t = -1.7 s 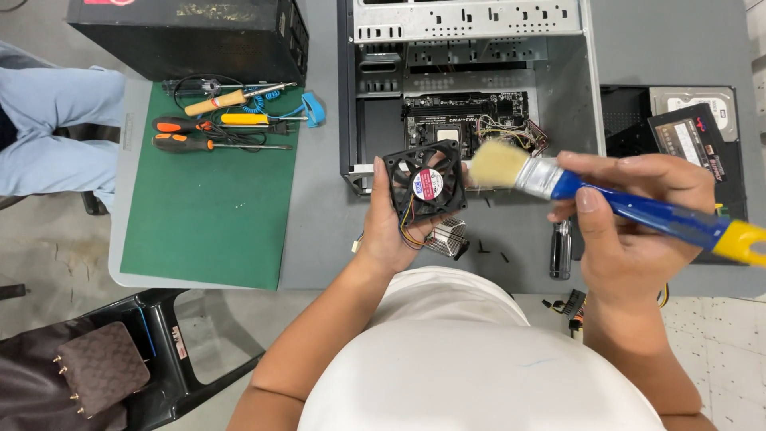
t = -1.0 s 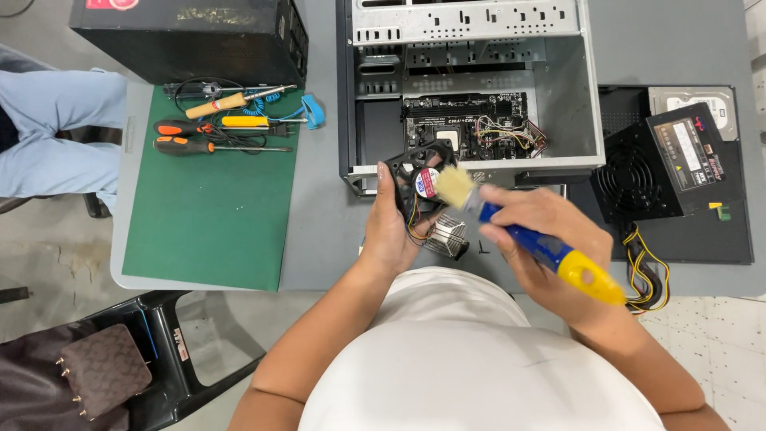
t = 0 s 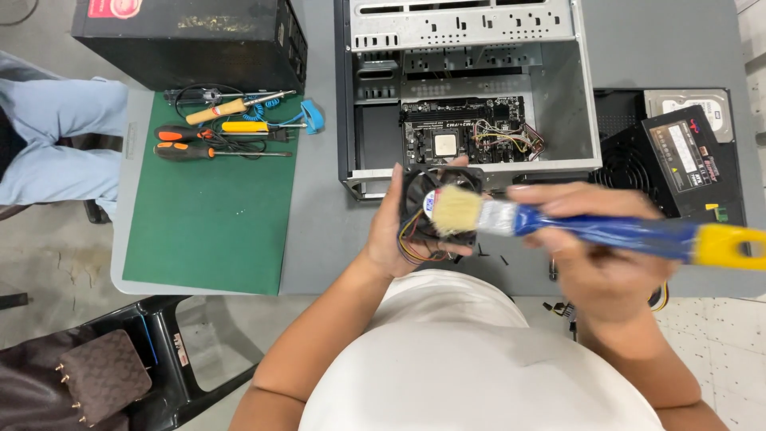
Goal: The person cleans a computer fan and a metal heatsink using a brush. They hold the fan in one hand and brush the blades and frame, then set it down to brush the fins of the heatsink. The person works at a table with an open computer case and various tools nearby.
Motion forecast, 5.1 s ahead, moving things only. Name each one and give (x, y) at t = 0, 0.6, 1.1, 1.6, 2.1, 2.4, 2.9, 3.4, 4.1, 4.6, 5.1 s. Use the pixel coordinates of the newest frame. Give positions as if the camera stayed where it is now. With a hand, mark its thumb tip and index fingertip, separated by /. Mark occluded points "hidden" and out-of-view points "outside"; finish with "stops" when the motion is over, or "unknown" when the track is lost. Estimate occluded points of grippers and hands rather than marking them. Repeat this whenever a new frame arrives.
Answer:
blue and yellow paintbrush: (592, 230) (588, 238) (545, 297) (552, 293) (507, 298) (552, 292) (561, 279) (561, 274) (556, 280) (564, 214) (529, 271)
small black computer fan: (440, 206) (430, 203) (449, 212) (446, 221) (444, 226) (451, 227) (447, 227) (447, 233) (447, 234) (453, 230) (440, 210)
left hand: (398, 164)/(465, 161) (387, 163)/(462, 161) (417, 180)/(469, 159) (431, 179)/(482, 179) (438, 186)/(478, 182) (456, 216)/(472, 185) (455, 227)/(467, 213) (449, 202)/(484, 179) (442, 192)/(475, 181) (447, 191)/(477, 197) (410, 170)/(452, 165)
right hand: (543, 220)/(552, 208) (536, 222)/(576, 204) (452, 265)/(446, 260) (451, 245)/(455, 221) (459, 234)/(454, 229) (469, 234)/(458, 228) (462, 229)/(464, 216) (466, 226)/(461, 212) (468, 236)/(465, 221) (459, 238)/(458, 225) (440, 253)/(429, 244)

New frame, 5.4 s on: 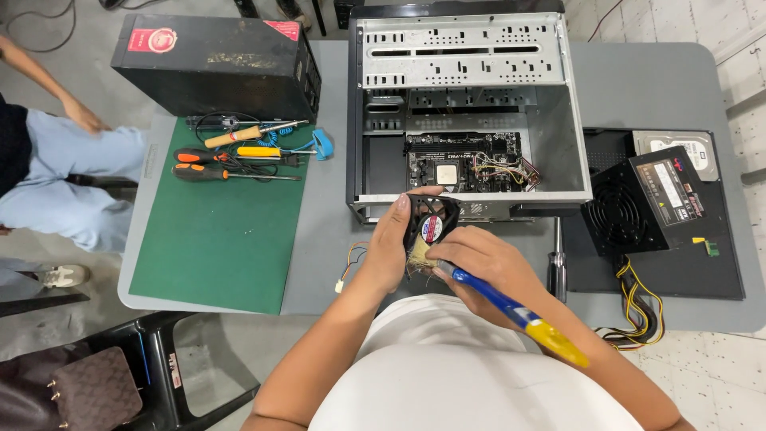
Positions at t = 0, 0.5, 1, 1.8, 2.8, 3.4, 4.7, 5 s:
blue and yellow paintbrush: (493, 297) (506, 316) (512, 299) (540, 272) (552, 247) (594, 187) (537, 227) (552, 216)
small black computer fan: (431, 229) (431, 235) (423, 230) (437, 243) (459, 219) (498, 168) (483, 182) (497, 174)
left hand: (403, 195)/(440, 189) (409, 202)/(442, 197) (400, 196)/(434, 192) (431, 231)/(432, 204) (422, 266)/(406, 286) (431, 290)/(408, 311) (486, 231)/(433, 165) (464, 214)/(459, 182)
right hand: (436, 266)/(426, 256) (436, 283)/(426, 272) (461, 255)/(452, 241) (484, 240)/(479, 198) (482, 189)/(473, 173) (529, 132)/(521, 116) (510, 152)/(505, 142) (524, 145)/(523, 133)

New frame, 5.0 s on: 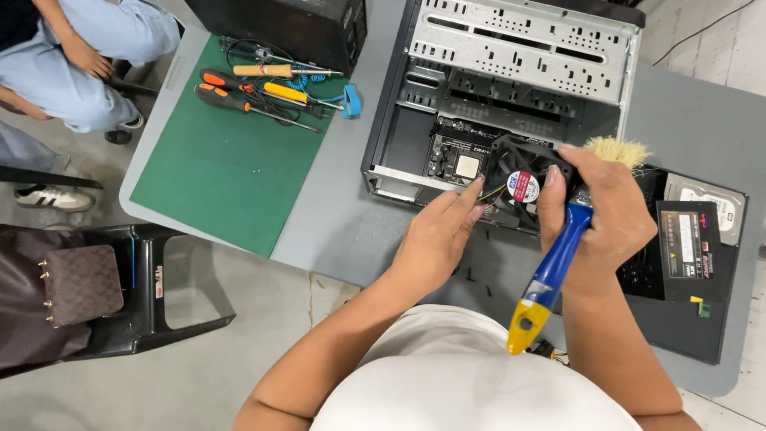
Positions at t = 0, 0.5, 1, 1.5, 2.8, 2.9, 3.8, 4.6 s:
blue and yellow paintbrush: (565, 243) (625, 239) (652, 227) (660, 232) (665, 236) (662, 231) (681, 231) (704, 172)
small black computer fan: (523, 186) (528, 190) (530, 194) (547, 208) (542, 207) (542, 208) (548, 199) (582, 152)
left hand: (476, 214)/(480, 181) (468, 213)/(478, 202) (477, 210)/(463, 231) (483, 261)/(491, 253) (451, 234)/(473, 231) (456, 238)/(479, 236) (485, 213)/(460, 243) (415, 248)/(433, 232)
right hand: (561, 163)/(563, 151) (574, 162)/(564, 148) (568, 159)/(558, 147) (589, 167)/(572, 150) (590, 164)/(574, 150) (588, 163)/(572, 153) (595, 159)/(579, 149) (609, 121)/(591, 115)

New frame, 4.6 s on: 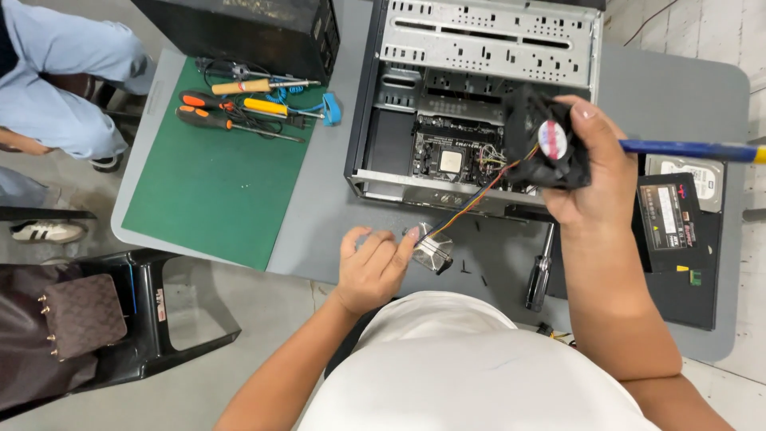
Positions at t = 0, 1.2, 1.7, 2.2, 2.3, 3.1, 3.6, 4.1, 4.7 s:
blue and yellow paintbrush: (664, 148) (570, 279) (550, 268) (557, 254) (553, 262) (517, 299) (514, 297) (521, 282) (460, 273)
small black computer fan: (551, 140) (455, 209) (428, 224) (427, 215) (424, 208) (433, 203) (432, 208) (426, 235) (390, 252)
left hand: (404, 248)/(419, 231) (470, 249)/(441, 167) (451, 265)/(436, 180) (440, 258)/(428, 177) (436, 249)/(419, 170) (443, 240)/(417, 173) (435, 243)/(423, 176) (447, 253)/(444, 192) (403, 279)/(391, 218)
right hand: (571, 109)/(555, 104) (492, 202)/(490, 214) (430, 211)/(447, 198) (452, 198)/(477, 178) (445, 214)/(468, 194) (469, 198)/(471, 203) (420, 256)/(416, 249) (435, 227)/(438, 215) (401, 234)/(402, 237)

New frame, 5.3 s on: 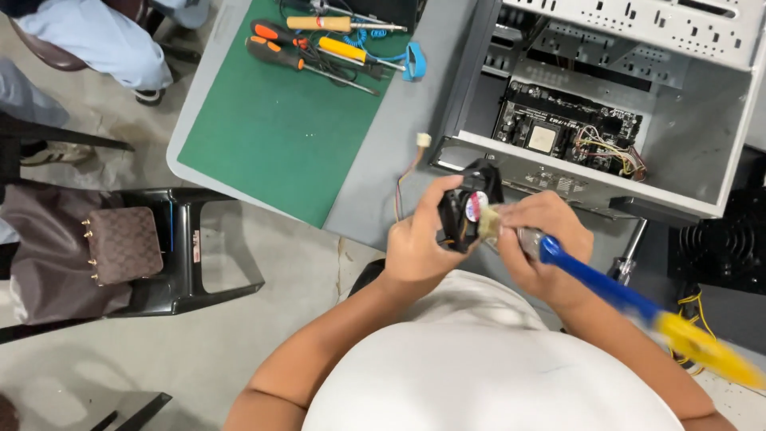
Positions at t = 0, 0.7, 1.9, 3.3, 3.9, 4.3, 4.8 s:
blue and yellow paintbrush: (601, 285) (606, 196) (610, 315) (610, 324) (626, 276) (626, 259) (607, 264)
small black computer fan: (473, 206) (461, 203) (330, 171) stops
metal heatsink retaining clip: hidden hidden (507, 239) (518, 213) (528, 212) (525, 206) (535, 191)
left hand: (481, 226)/(460, 179) (440, 213)/(454, 181) (484, 252)/(514, 211) (523, 258)/(541, 199) (517, 244)/(544, 185) (517, 232)/(540, 174) (514, 216)/(543, 164)
right hand: (500, 223)/(502, 226) (498, 213)/(506, 210) (576, 288)/(577, 274) (549, 258)/(539, 242) (566, 199)/(565, 190) (553, 189)/(567, 180) (520, 215)/(538, 210)

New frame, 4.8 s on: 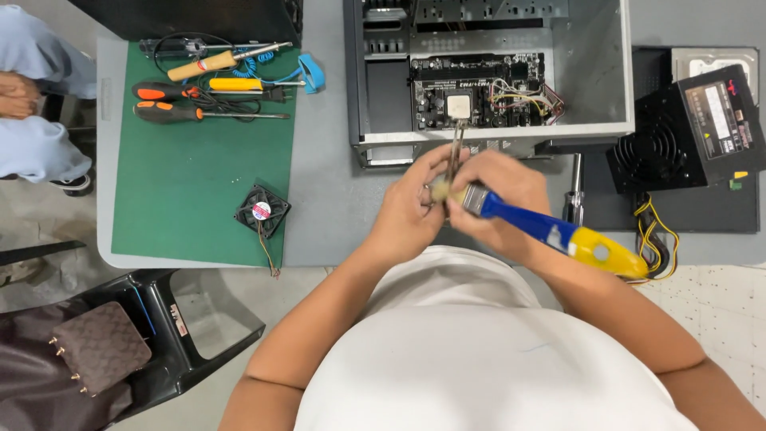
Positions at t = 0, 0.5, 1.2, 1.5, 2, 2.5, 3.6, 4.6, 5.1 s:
blue and yellow paintbrush: (533, 224) (541, 221) (547, 230) (534, 229) (528, 231) (529, 217) (454, 229) (430, 234) (544, 207)
metal heatsink retaining clip: (452, 170) (453, 185) (452, 189) (451, 181) (435, 159) (422, 162) (405, 208) (345, 211) (304, 182)
left hand: (443, 200)/(450, 142) (440, 216)/(456, 153) (443, 210)/(459, 160) (439, 206)/(452, 161) (435, 185)/(432, 150) (422, 184)/(407, 143) (398, 223)/(383, 173) (352, 205)/(355, 197) (313, 193)/(300, 193)
right hand: (440, 203)/(455, 192) (467, 162)/(472, 163) (470, 171)/(483, 167) (469, 162)/(477, 157) (445, 199)/(443, 191) (448, 190)/(448, 186) (412, 212)/(401, 216) (395, 263)/(391, 247) (486, 226)/(486, 211)

